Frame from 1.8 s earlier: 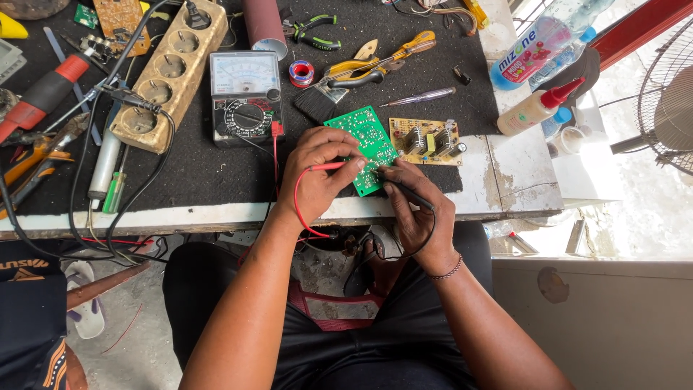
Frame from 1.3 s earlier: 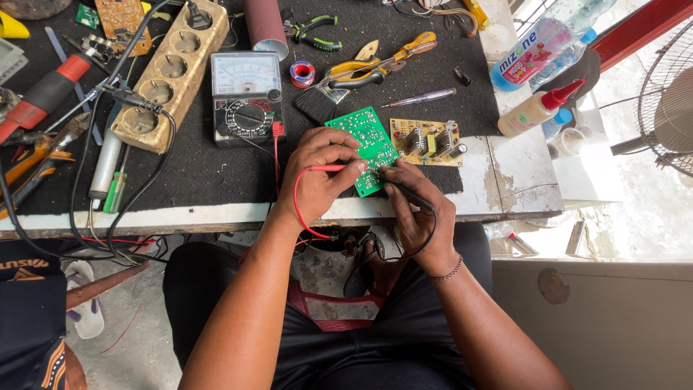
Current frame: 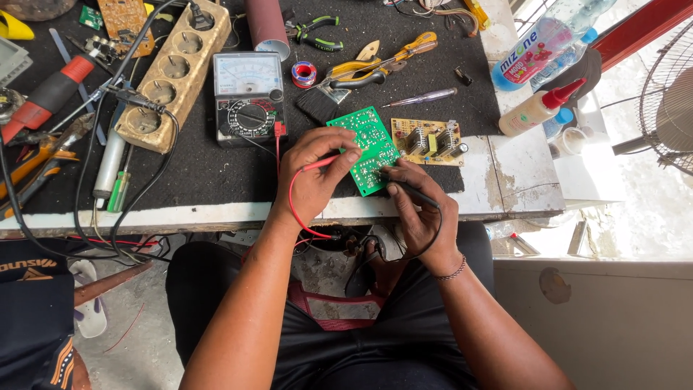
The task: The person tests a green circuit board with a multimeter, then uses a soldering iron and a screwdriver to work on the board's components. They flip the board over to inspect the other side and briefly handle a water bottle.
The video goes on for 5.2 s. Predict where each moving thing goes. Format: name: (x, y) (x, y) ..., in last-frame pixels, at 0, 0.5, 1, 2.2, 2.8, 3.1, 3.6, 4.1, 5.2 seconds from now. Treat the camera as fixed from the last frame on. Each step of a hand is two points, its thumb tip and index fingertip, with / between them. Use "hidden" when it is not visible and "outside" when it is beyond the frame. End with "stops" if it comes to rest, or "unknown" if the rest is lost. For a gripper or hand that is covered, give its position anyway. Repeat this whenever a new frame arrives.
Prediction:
red multimeter probe: (325, 161) (308, 159) (320, 146) (313, 152) (324, 154) (325, 159) (325, 159) (322, 155) (320, 151)
black multimeter probe: (414, 192) (431, 192) (428, 183) (428, 182) (429, 181) (428, 183) (427, 184) (427, 187) (422, 190)
left hand: (359, 151)/(357, 148) (333, 133)/(339, 123) (341, 138)/(333, 126) (339, 148)/(332, 130) (351, 153)/(341, 127) (349, 155)/(342, 133) (348, 155)/(342, 133) (343, 148)/(339, 126) (337, 139)/(333, 125)
right hand: (393, 184)/(390, 172) (420, 174)/(413, 161) (403, 173)/(413, 154) (395, 181)/(410, 162) (395, 178)/(411, 160) (396, 181)/(409, 162) (395, 181)/(409, 161) (397, 182)/(407, 165) (390, 191)/(398, 171)

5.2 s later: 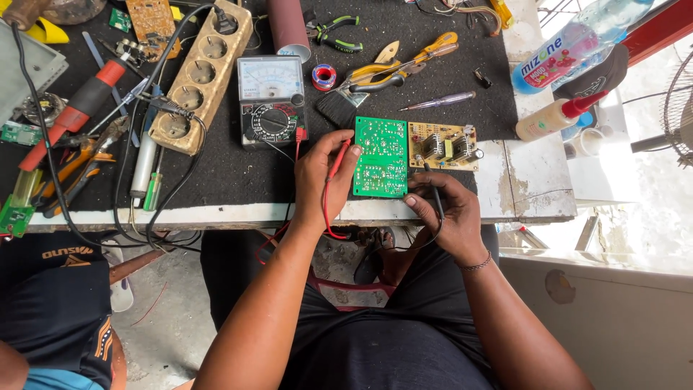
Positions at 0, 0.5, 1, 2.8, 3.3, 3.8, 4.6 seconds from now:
red multimeter probe: (339, 158) (341, 182) (391, 205) (434, 163) stops
black multimeter probe: (436, 198) (443, 205) (419, 230) (464, 219) (463, 221) stops
left hand: (356, 148)/(352, 133) (352, 159)/(362, 139) (380, 176)/(396, 140) unknown
right hand: (405, 198)/(414, 179) (416, 202)/(424, 183) (386, 252)/(391, 224) (435, 223)/(442, 208) (433, 225)/(441, 210) (434, 225)/(444, 211) (428, 223)/(440, 214)

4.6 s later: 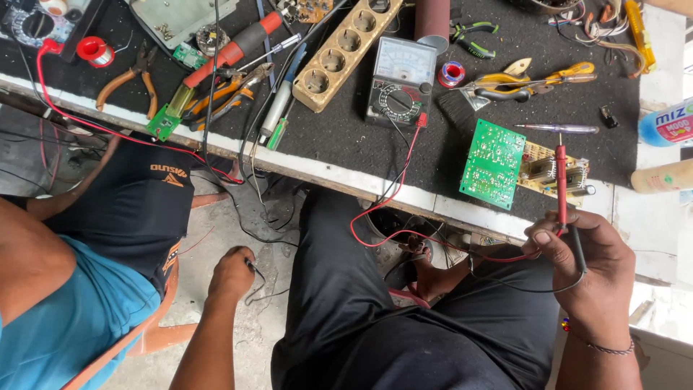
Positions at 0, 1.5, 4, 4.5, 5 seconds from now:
red multimeter probe: (561, 179) (576, 192) (628, 148) (604, 160) (604, 165)
black multimeter probe: (575, 244) (599, 255) (662, 190) (637, 196) (607, 219)
wooden-handled soldering iron: hidden hidden hidden (299, 156) (361, 178)
left hand: (245, 271)/(254, 264) outside/(228, 27) unknown
right hand: (537, 234)/(553, 228) (545, 247)/(559, 238) (622, 176)/(636, 173) (594, 188)/(611, 174) (614, 210)/(597, 198)

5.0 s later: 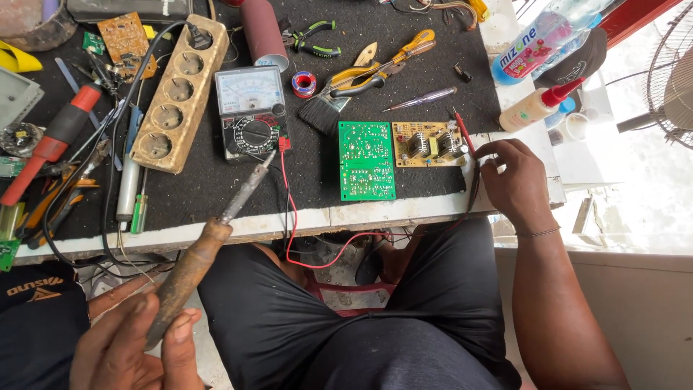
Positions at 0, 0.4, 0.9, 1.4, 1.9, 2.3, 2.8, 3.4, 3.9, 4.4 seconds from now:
wooden-handled soldering iron: (206, 247) (242, 246) (352, 241) (433, 223) (458, 212) (455, 217) (454, 196) (454, 195) (452, 198) (441, 212)
red and black desoldering pump: (63, 127) (63, 127) (63, 127) (63, 127) (68, 124) (53, 117) (121, 181) (334, 257) (352, 275) (247, 258)
left hand: (178, 315)/(153, 297) (213, 311)/(186, 294) (344, 302)/(345, 291) (333, 289)/(318, 257) (65, 134)/(36, 118) (73, 127)/(31, 119) (125, 210)/(73, 115) (297, 298)/(333, 234) (360, 295)/(360, 260) (173, 292)/(276, 279)
right hand: (492, 165)/(476, 158) (496, 155)/(499, 143) (358, 311)/(355, 252) (401, 280)/(410, 250) (413, 260)/(447, 250) (416, 260)/(442, 247) (414, 242)/(439, 230) (416, 248)/(451, 229) (408, 269)/(444, 241) (403, 269)/(429, 251)

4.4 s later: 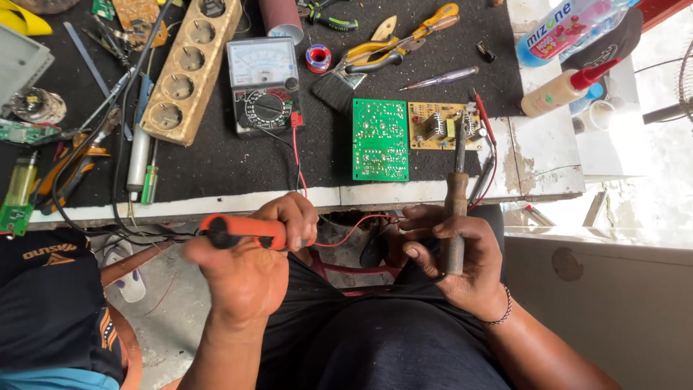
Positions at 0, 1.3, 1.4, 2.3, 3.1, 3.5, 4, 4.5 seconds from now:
green circuit board: (380, 140) (380, 140) (380, 140) (380, 97) (384, 131) (377, 145) stops
wooden-handled soldering iron: (457, 195) (473, 168) (469, 161) (472, 106) (482, 143) (453, 143) (448, 146) (449, 148)
red and black desoldering pump: (258, 232) (289, 197) (320, 190) (343, 95) (352, 151) (350, 187) (341, 189) (336, 187)
left hand: (184, 261)/(286, 255) (299, 184)/(315, 185) (351, 201)/(339, 176) (352, 99)/(346, 90) (364, 163)/(355, 153) (356, 190)/(353, 185) (354, 192)/(350, 186) (361, 195)/(360, 185)
right hand: (414, 252)/(442, 234) (415, 213)/(443, 201) (412, 202)/(438, 191) (418, 142)/(443, 136) (430, 180)/(455, 166) (412, 178)/(434, 164) (407, 182)/(428, 163) (407, 183)/(428, 165)

